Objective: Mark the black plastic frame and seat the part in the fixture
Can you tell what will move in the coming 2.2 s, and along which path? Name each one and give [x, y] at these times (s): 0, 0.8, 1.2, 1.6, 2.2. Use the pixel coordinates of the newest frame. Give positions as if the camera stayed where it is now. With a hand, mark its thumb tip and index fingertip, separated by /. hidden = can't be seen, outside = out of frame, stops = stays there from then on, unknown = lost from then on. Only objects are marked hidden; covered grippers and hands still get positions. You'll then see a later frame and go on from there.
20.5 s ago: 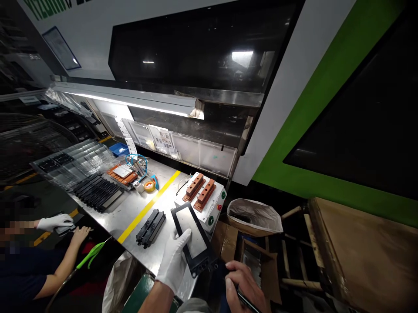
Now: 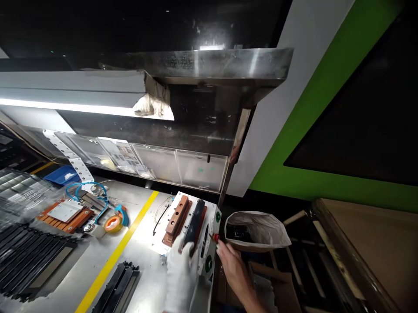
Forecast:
right hand: [220, 253]/[215, 242] [208, 217]/[201, 217] [207, 214]/[200, 213] [207, 235]/[196, 229] [202, 235]/[195, 237]

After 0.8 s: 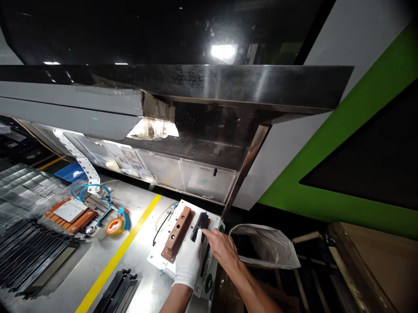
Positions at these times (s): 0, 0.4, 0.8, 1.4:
long narrow black plastic part: [198, 230] [199, 228] [194, 238] [195, 236]
left hand: [195, 244]/[199, 230] [195, 241]/[199, 229] [190, 265]/[190, 253] [188, 260]/[191, 249]
right hand: [210, 236]/[203, 234] [210, 232]/[203, 229] [208, 257]/[197, 248] [204, 258]/[196, 257]

